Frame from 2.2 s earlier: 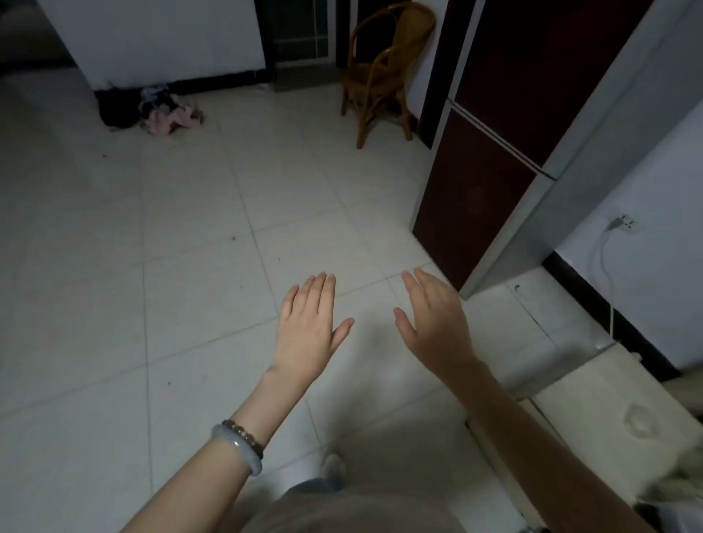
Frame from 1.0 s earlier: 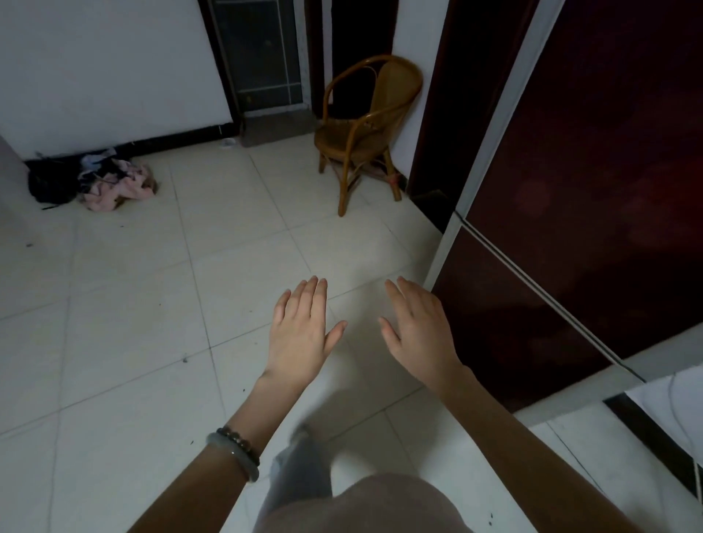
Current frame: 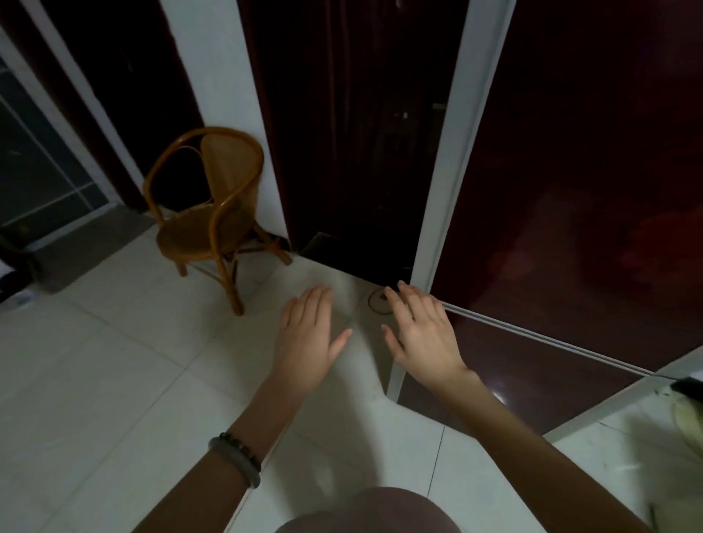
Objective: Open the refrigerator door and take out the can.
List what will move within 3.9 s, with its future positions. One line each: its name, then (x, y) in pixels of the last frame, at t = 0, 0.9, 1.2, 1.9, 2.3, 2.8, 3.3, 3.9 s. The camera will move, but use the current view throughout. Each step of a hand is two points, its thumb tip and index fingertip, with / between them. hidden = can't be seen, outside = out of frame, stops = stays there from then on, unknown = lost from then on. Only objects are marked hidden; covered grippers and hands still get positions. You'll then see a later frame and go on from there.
dark red upper refrigerator door: (571, 187) (571, 187) (681, 90) outside outside outside outside outside
left hand: (348, 327)/(325, 295) (451, 117)/(438, 101) (463, 111)/(459, 114) (454, 174)/(455, 167) (509, 303)/(534, 266) outside outside unknown
right hand: (388, 324)/(394, 293) (491, 174)/(492, 128) (490, 185)/(494, 130) (483, 248)/(501, 183) (489, 355)/(581, 292) outside unknown

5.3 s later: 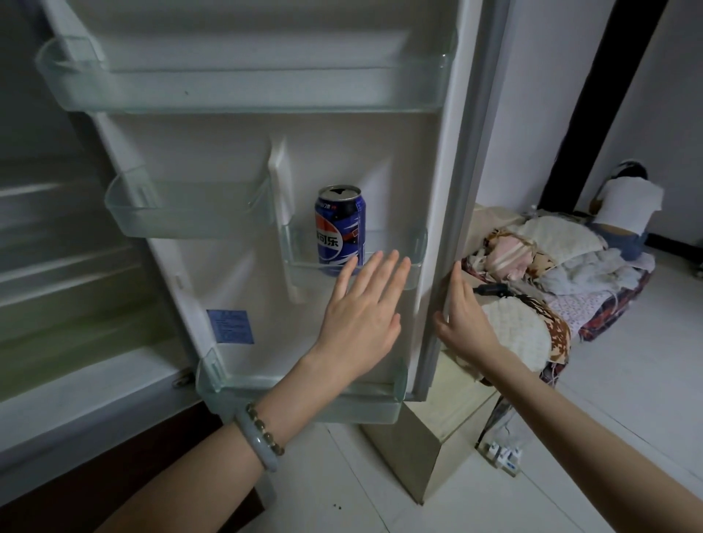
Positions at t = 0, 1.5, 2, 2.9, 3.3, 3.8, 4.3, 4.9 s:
dark red upper refrigerator door: (291, 192) (293, 199) (293, 199) (293, 199) (293, 199) (293, 199) (297, 207) (303, 233)
blue Pepsi can: (341, 229) (340, 226) (326, 207) (477, 446) (516, 444) (477, 396) (476, 405) (485, 485)
left hand: (396, 312)/(399, 259) (364, 236)/(329, 212) (363, 226)/(312, 184) (506, 455)/(417, 404) (557, 449)/(461, 404) (515, 410)/(445, 371) (518, 417)/(438, 379) (517, 495)/(456, 448)
right hand: (437, 311)/(457, 260) (374, 239)/(353, 235) (365, 238)/(329, 201) (515, 437)/(511, 432) (564, 439)/(510, 406) (501, 299)/(484, 255) (472, 288)/(472, 230) (490, 362)/(487, 282)

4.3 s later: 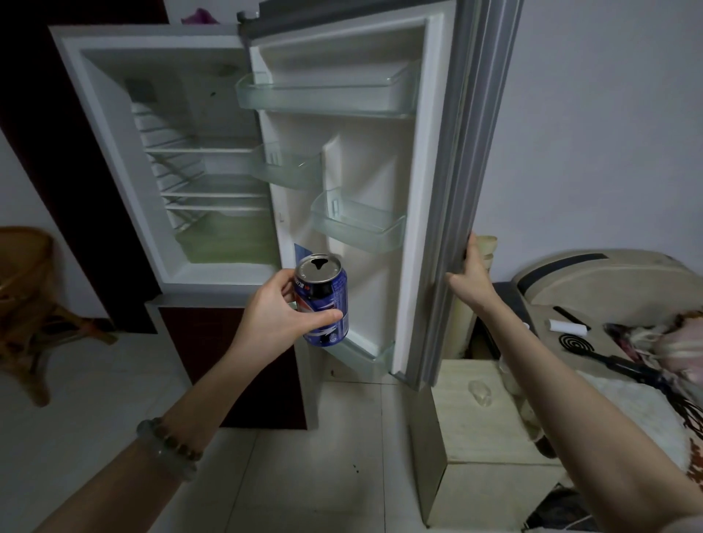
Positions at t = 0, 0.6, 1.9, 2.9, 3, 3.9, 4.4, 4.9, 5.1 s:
dark red upper refrigerator door: (362, 187) (347, 202) (175, 191) (109, 169) (109, 168) (109, 154) (116, 156) stops
blue Pepsi can: (322, 299) (292, 330) (9, 370) outside outside (33, 212) (42, 204) (60, 204) (64, 209)
left hand: (341, 318)/(314, 278) (309, 351)/(288, 303) (40, 379)/outside outside outside (31, 219)/(41, 205) (34, 210)/(54, 199) (52, 211)/(69, 199) (56, 216)/(74, 204)
right hand: (444, 276)/(470, 230) (402, 322)/(422, 258) (104, 322)/(73, 288) (38, 258)/(21, 237) (43, 252)/(26, 232) (83, 217)/(76, 202) (102, 209)/(95, 195) (108, 209)/(103, 194) (91, 217)/(96, 201)

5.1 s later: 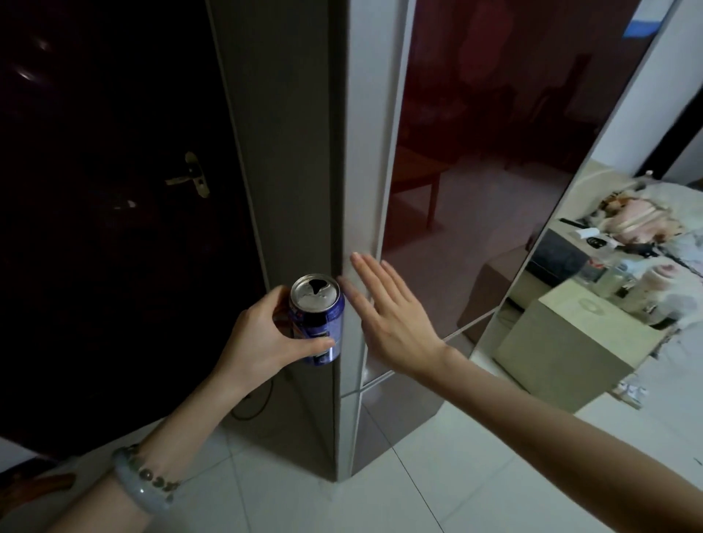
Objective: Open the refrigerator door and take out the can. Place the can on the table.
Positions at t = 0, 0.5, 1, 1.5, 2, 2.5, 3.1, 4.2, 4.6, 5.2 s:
blue Pepsi can: (316, 319) (418, 363) outside outside hidden hidden hidden hidden hidden outside
left hand: (335, 343)/(312, 298) (420, 404)/(422, 334) outside unknown
right hand: (370, 311)/(345, 273) (436, 409)/(415, 391) outside outside unknown

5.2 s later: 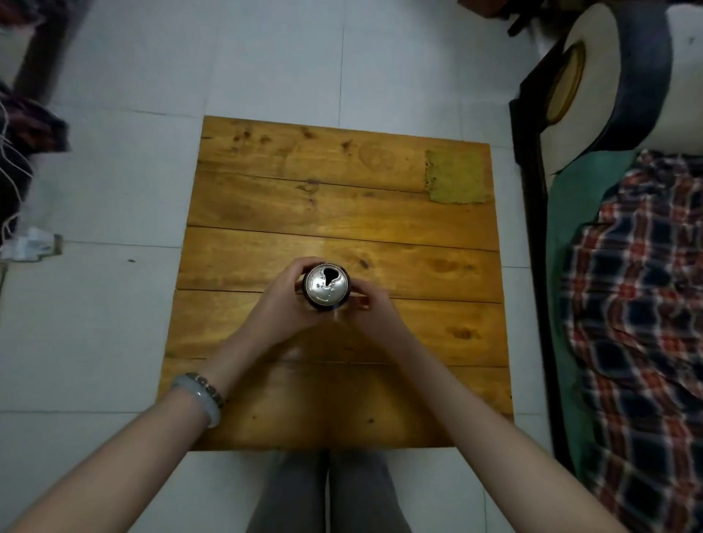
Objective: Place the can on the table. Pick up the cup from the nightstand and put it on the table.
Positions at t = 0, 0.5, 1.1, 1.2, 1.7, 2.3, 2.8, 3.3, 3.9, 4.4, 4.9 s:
left hand: (334, 316)/(325, 266) (340, 312)/(328, 275) (312, 317)/(296, 268) (303, 326)/(283, 272) (88, 525)/outside outside unknown
right hand: (344, 310)/(338, 287) (346, 312)/(341, 289) (372, 310)/(363, 276) (378, 314)/(366, 273) (199, 461)/(121, 398) outside unknown

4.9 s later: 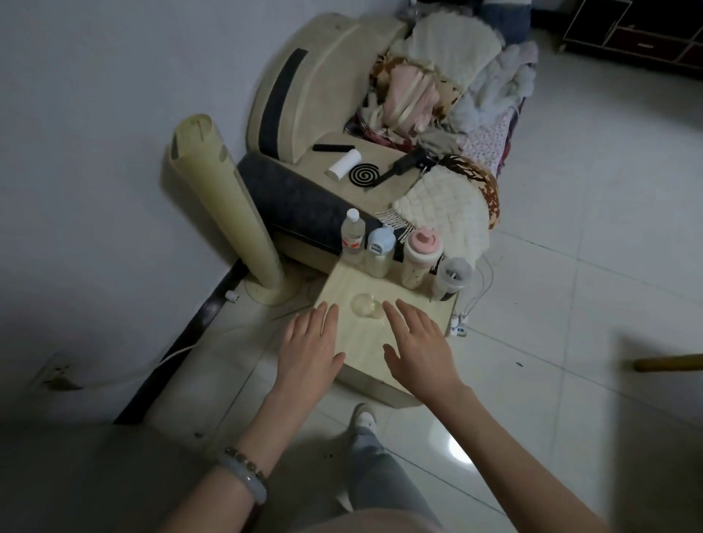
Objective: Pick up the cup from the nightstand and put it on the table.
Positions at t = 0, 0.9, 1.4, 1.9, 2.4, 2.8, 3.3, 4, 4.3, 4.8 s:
clear plastic cup: (366, 307) (366, 307) (380, 305) (403, 278) (542, 366) outside hidden hidden hidden hidden
left hand: (343, 365)/(331, 312) (375, 321)/(366, 294) (383, 313)/(374, 295) (400, 295)/(397, 264) (531, 388)/(554, 344) outside unknown
right hand: (391, 359)/(390, 312) (392, 318)/(397, 297) (388, 314)/(389, 299) (412, 303)/(416, 275) (552, 411)/(569, 369) outside unknown

